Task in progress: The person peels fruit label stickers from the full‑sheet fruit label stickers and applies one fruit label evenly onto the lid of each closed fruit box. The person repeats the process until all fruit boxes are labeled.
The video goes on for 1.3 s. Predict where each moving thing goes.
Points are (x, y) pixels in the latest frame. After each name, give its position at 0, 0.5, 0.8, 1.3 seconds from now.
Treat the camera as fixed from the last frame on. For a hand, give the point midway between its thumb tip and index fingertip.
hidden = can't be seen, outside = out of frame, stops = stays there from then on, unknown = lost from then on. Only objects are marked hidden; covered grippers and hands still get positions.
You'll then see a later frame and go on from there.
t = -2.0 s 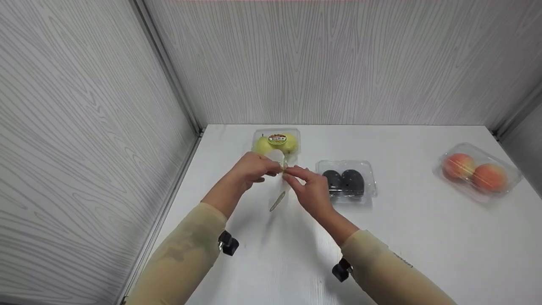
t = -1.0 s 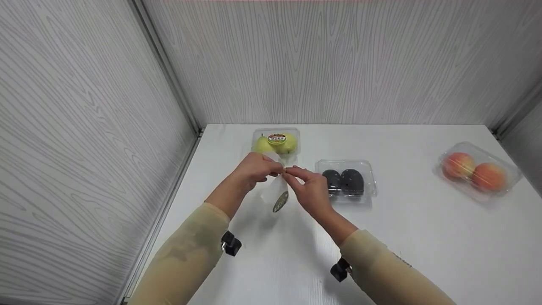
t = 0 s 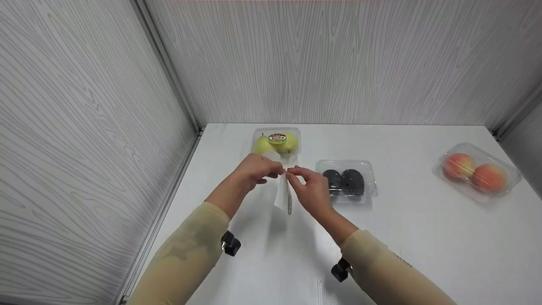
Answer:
left hand: (279, 169) (275, 171) (273, 171) (268, 173)
right hand: (282, 169) (288, 170) (291, 169) (295, 169)

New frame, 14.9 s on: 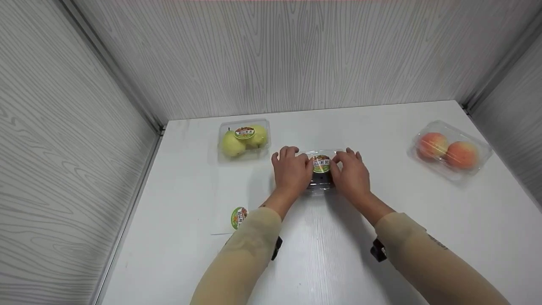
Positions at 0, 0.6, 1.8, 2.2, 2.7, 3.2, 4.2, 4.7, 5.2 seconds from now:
right hand: (329, 159) (329, 159) (329, 160) (329, 160) (329, 161) (329, 162) (329, 162) (330, 160) (331, 146)

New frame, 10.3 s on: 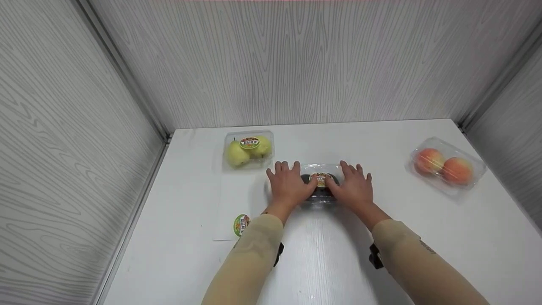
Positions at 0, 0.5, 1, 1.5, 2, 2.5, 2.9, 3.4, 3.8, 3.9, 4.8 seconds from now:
left hand: (303, 167) (302, 165) (304, 166) (305, 169) (306, 169) (303, 168) (303, 165) (305, 175) (306, 184) stops
right hand: (332, 166) (334, 166) (331, 166) (330, 169) (330, 169) (333, 169) (334, 167) (332, 174) (334, 185) stops

